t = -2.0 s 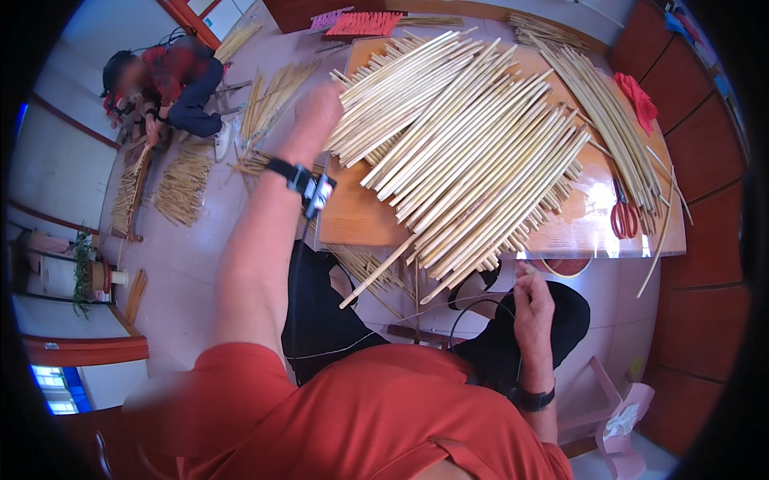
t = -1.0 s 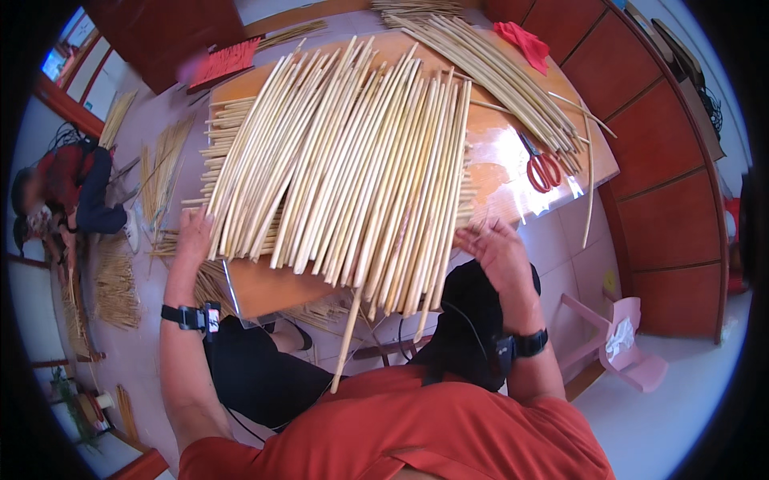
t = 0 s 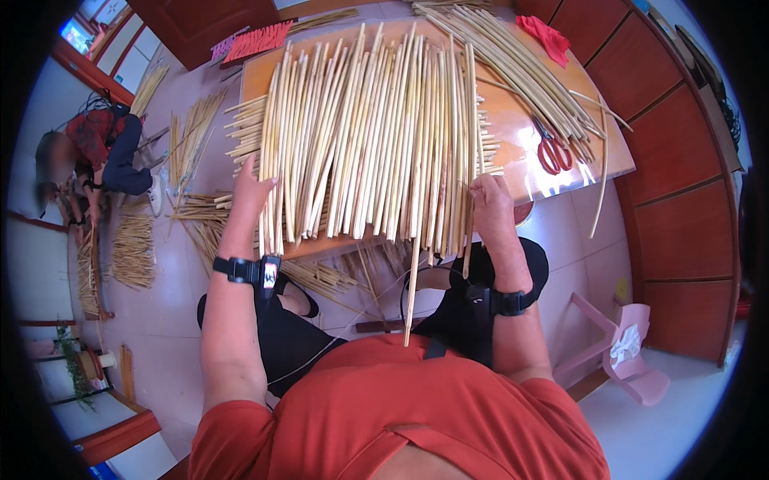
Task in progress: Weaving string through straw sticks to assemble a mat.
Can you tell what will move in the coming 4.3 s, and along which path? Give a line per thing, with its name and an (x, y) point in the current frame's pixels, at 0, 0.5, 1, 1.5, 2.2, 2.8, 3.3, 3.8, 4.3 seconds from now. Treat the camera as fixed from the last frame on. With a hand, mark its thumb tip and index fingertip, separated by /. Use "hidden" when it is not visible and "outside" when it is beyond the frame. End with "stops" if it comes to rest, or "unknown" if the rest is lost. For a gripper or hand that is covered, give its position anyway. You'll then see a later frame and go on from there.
layered straw stick mat: (370, 142) (353, 151) (356, 141) (360, 143) (373, 149) (347, 156) (353, 146) (354, 155) (323, 149)
white string with needle: (379, 300) (360, 314) (383, 306) (382, 297) (500, 334) (368, 364) (345, 361) (336, 367) (369, 351)
left hand: (273, 184)/(253, 159) (261, 216)/(238, 193) (350, 161)/(341, 121) (380, 159)/(357, 120) (420, 171)/(407, 126) (235, 213)/(219, 198) (230, 186)/(229, 184) (229, 206)/(230, 205) (236, 224)/(237, 226)
right hand: (476, 190)/(476, 187) (487, 181)/(488, 178) (439, 167)/(438, 161) (436, 154)/(435, 152) (623, 329)/(621, 331) (512, 345)/(508, 337) (437, 376)/(439, 374) (403, 378)/(407, 378) (420, 368)/(424, 367)

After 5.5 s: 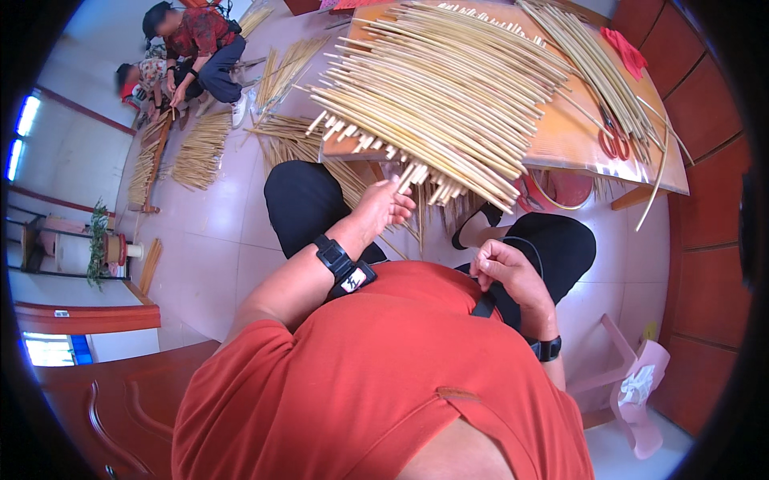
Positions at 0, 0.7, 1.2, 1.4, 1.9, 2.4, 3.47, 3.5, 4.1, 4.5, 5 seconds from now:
layered straw stick mat: (442, 98) (440, 91) (431, 93) (432, 92) (441, 86) (426, 83) (440, 84) (441, 86) (443, 84) (442, 91) (446, 92)
white string with needle: (415, 252) (410, 227) (418, 225) (434, 215) (455, 229) (433, 202) (454, 179) (455, 179) (445, 186) (439, 210) (433, 232)
left hand: (400, 181)/(411, 197) (328, 138)/(323, 134) (326, 171)/(324, 168) (343, 170)/(339, 166) (366, 133)/(350, 132) (439, 134)/(419, 100) (440, 69)/(430, 45) (440, 69)/(430, 46) (355, 73)/(359, 73) (349, 165)/(360, 179) (394, 175)/(399, 189)
right hand: (478, 259)/(479, 266) (473, 208)/(476, 207) (488, 188)/(491, 189) (514, 173)/(514, 175) (546, 178)/(543, 178) (520, 138)/(520, 136) (480, 122)/(483, 120) (479, 122)/(483, 120) (548, 132)/(547, 130) (522, 183)/(520, 184) (557, 180)/(554, 180)

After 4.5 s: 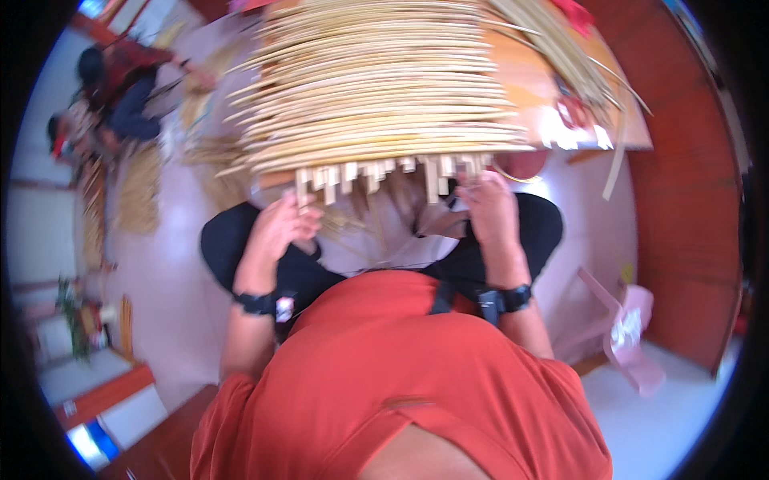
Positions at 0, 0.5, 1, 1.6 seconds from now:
white string with needle: (400, 225) (397, 241) (414, 314) (404, 234)
left hand: (292, 195)/(307, 204) (343, 197)/(352, 208) (348, 188)/(348, 180) (369, 174)/(369, 156)
right hand: (483, 175)/(481, 177) (519, 166)/(516, 166) (489, 349)/(489, 342) (406, 197)/(403, 194)

